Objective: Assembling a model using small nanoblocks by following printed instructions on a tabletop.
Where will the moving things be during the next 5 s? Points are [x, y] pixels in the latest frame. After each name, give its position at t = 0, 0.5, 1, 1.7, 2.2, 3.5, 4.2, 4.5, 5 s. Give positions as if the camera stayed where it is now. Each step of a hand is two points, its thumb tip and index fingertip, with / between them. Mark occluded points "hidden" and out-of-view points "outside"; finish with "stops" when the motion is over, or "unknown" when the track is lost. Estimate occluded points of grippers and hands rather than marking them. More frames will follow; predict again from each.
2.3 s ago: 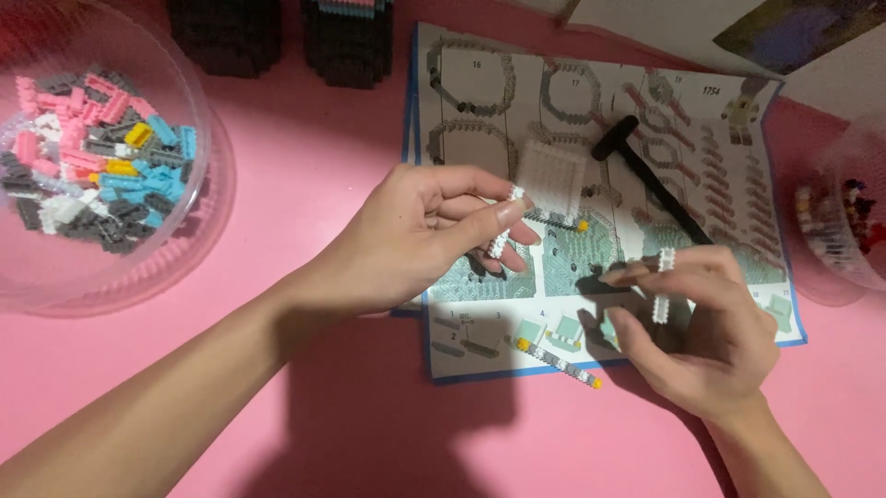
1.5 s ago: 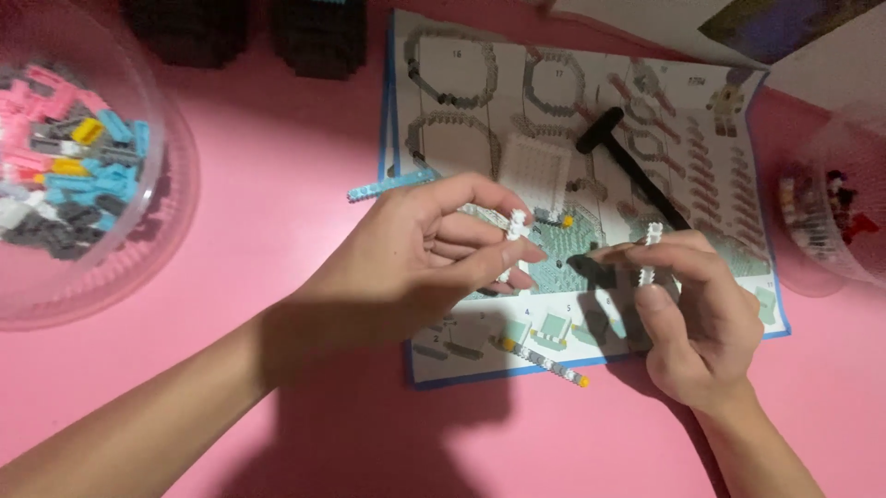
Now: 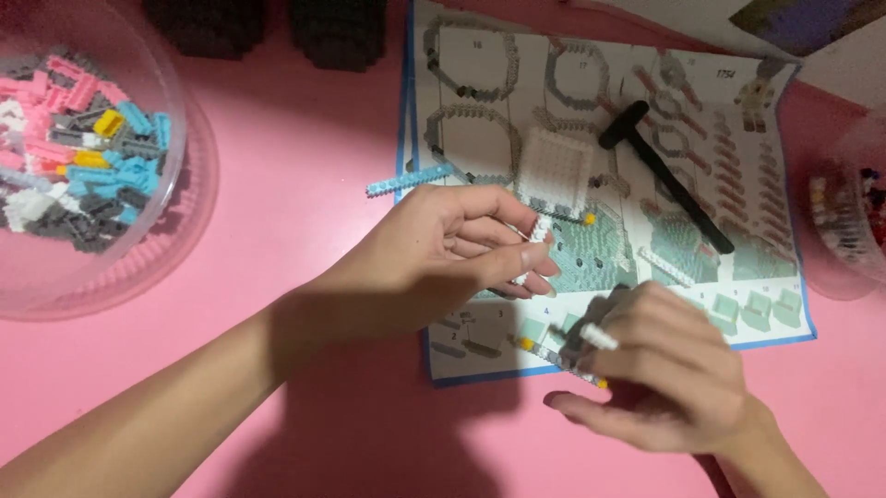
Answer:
white nanoblock strip: [534, 246] [531, 243] [538, 241] [456, 143] [490, 179] [537, 281] [530, 275] hidden hidden
white nanoblock strip: [598, 336] [671, 277] [705, 255] [743, 230] hidden hidden hidden hidden hidden
gray and white block strip with yellow ends: [562, 362] [561, 386] [561, 386] [561, 386] [561, 386] [556, 387] [601, 357] [589, 339] [596, 335]
small yellow block piece: [526, 343] [519, 377] [519, 377] [519, 377] [519, 377] [519, 377] [549, 349] [563, 336] [582, 331]
left hand: [549, 257]/[543, 253] [540, 253]/[539, 246] [548, 254]/[547, 253] [466, 150]/[459, 149] [500, 191]/[485, 184] [505, 274]/[516, 282] [566, 345]/[557, 350] [553, 346]/[563, 345] [586, 346]/[560, 356]
right hand: [548, 399]/[582, 362] [656, 323]/[643, 311] [746, 220]/[722, 212] [740, 242]/[749, 224] [723, 228]/[687, 241] [581, 410]/[586, 322] [584, 374]/[596, 340] [594, 345]/[592, 332] [609, 345]/[591, 331]

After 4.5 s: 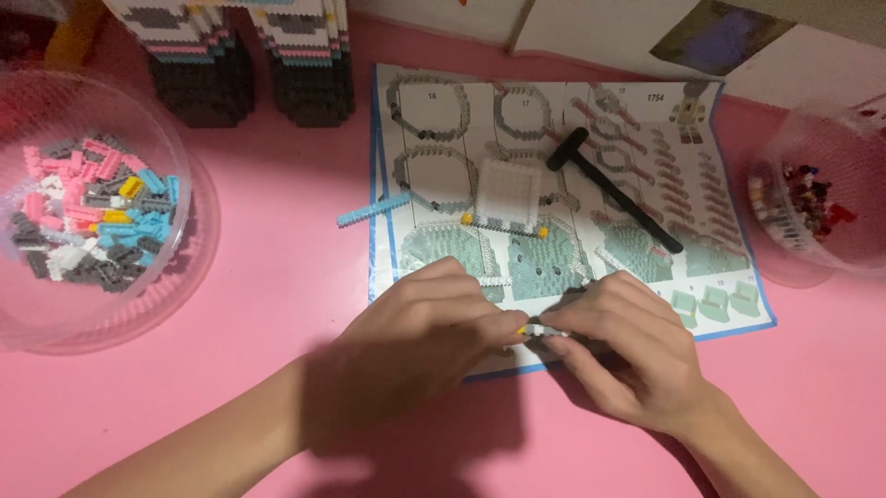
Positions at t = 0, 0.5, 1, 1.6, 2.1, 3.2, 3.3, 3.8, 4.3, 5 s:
gray and white block strip with yellow ends: [545, 332] [549, 326] [550, 321] [532, 362] [585, 299] [550, 292] [548, 293] [595, 259] [575, 280] [545, 315]
small yellow block piece: [522, 331] [535, 324] [535, 315] [532, 286] [507, 296] hidden hidden hidden hidden hidden
left hand: [511, 339]/[518, 337] [529, 332]/[518, 347] [535, 318]/[525, 330] [516, 286]/[477, 324] [484, 282]/[489, 300] [531, 296]/[530, 293] [531, 294]/[529, 295] [527, 289]/[522, 282] [521, 341]/[469, 341] [522, 314]/[509, 328]
right hand: [549, 337]/[548, 325] [559, 334]/[547, 325] [562, 329]/[555, 321] [546, 356]/[530, 359] [563, 309]/[568, 274] [568, 293]/[559, 296] [566, 295]/[556, 298] [610, 257]/[595, 249] [582, 286]/[583, 277] [559, 324]/[547, 317]

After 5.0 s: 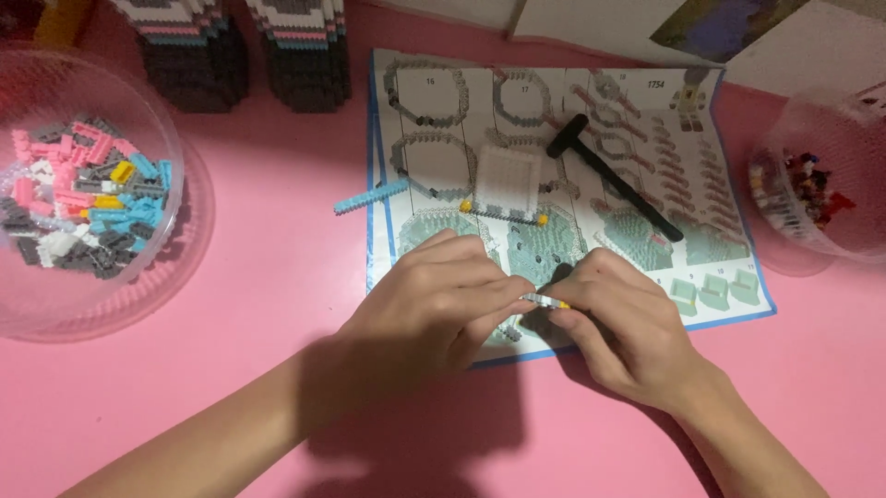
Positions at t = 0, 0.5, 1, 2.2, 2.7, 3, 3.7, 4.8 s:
gray and white block strip with yellow ends: [545, 300] [551, 325] [560, 274] hidden hidden hidden hidden hidden
left hand: [522, 298]/[509, 313] [513, 277]/[501, 296] [505, 297]/[489, 284] [470, 264]/[469, 285] [512, 299]/[492, 288] [506, 270]/[508, 216] [484, 270]/[459, 280] [470, 274]/[463, 294]
right hand: [560, 310]/[547, 304] [560, 333]/[548, 323] [568, 278]/[560, 250] [575, 268]/[567, 260] [539, 293]/[533, 278] [344, 250]/[348, 219] [52, 232]/[75, 242] [524, 304]/[513, 293]

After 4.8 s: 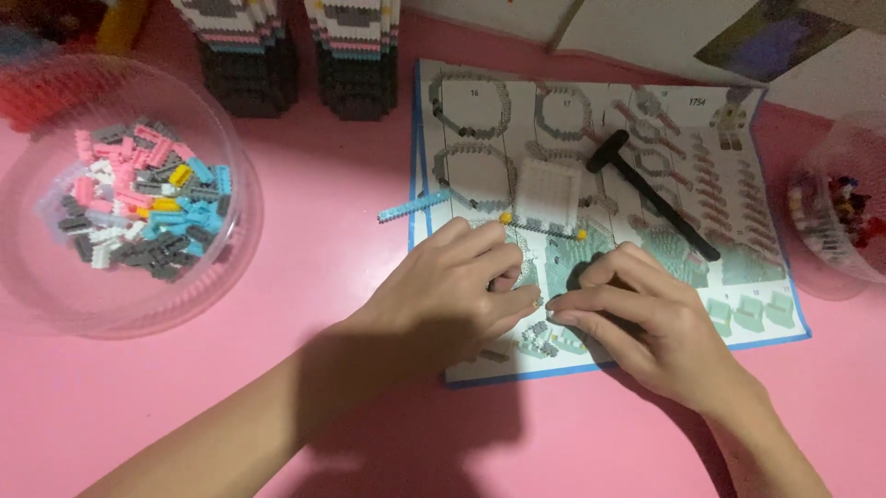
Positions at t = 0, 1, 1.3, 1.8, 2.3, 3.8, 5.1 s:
left hand: [509, 286]/[503, 307] [517, 295]/[497, 313] [519, 288]/[496, 307] [513, 290]/[491, 317] [513, 294]/[500, 311] [540, 278]/[520, 313] [560, 288]/[525, 300]
right hand: [563, 318]/[551, 307] [551, 310]/[548, 288] [554, 308]/[546, 289] [551, 306]/[546, 294] [575, 317]/[547, 284] [575, 297]/[573, 299] [561, 300]/[562, 306]

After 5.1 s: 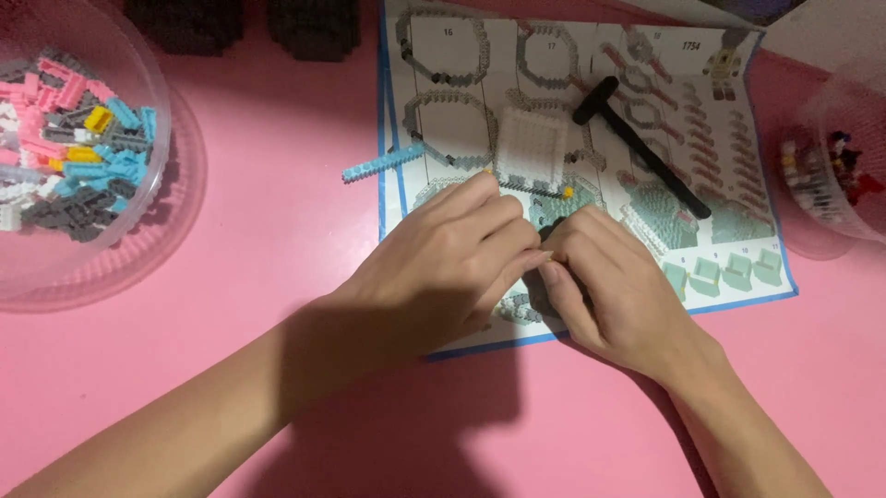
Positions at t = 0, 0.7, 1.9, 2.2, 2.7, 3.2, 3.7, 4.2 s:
small yellow block piece: hidden [606, 210] [570, 267] [567, 267] [569, 241] [573, 234] [570, 239] [565, 248]
left hand: [546, 249]/[508, 263] [503, 205]/[473, 232] [557, 271]/[590, 256] [552, 267]/[571, 271] [558, 235]/[553, 280] [561, 222]/[571, 255] [558, 239]/[538, 258] [535, 243]/[530, 264]
right hand: [547, 263]/[548, 271] [613, 213]/[594, 229] [571, 274]/[555, 266] [567, 272]/[554, 273] [573, 244]/[556, 260] [565, 240]/[578, 226] [574, 244]/[567, 243] [570, 252]/[590, 281]

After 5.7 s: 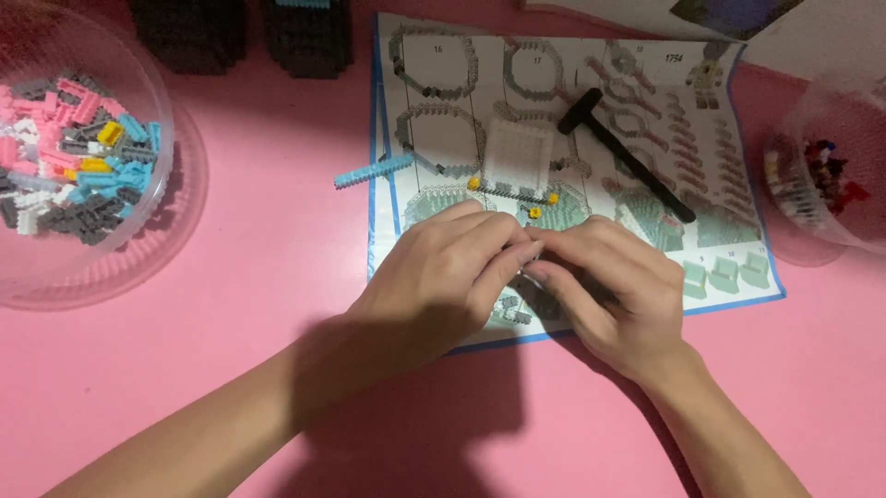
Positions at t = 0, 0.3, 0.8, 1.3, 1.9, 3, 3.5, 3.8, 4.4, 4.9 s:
left hand: [527, 250]/[512, 271] [543, 255]/[527, 264] [492, 297]/[451, 309] [530, 275]/[501, 276] [536, 259]/[511, 272] [474, 202]/[492, 219] [518, 288]/[503, 303] [515, 270]/[504, 298] [546, 273]/[512, 304] [465, 145]/[461, 190]
right hand: [534, 264]/[531, 241] [552, 256]/[550, 244] [516, 311]/[506, 291] [552, 270]/[542, 263] [562, 269]/[550, 271] [528, 323]/[520, 307] [562, 297]/[541, 302] [555, 285]/[533, 290] [571, 303]/[556, 310] [594, 258]/[606, 249]

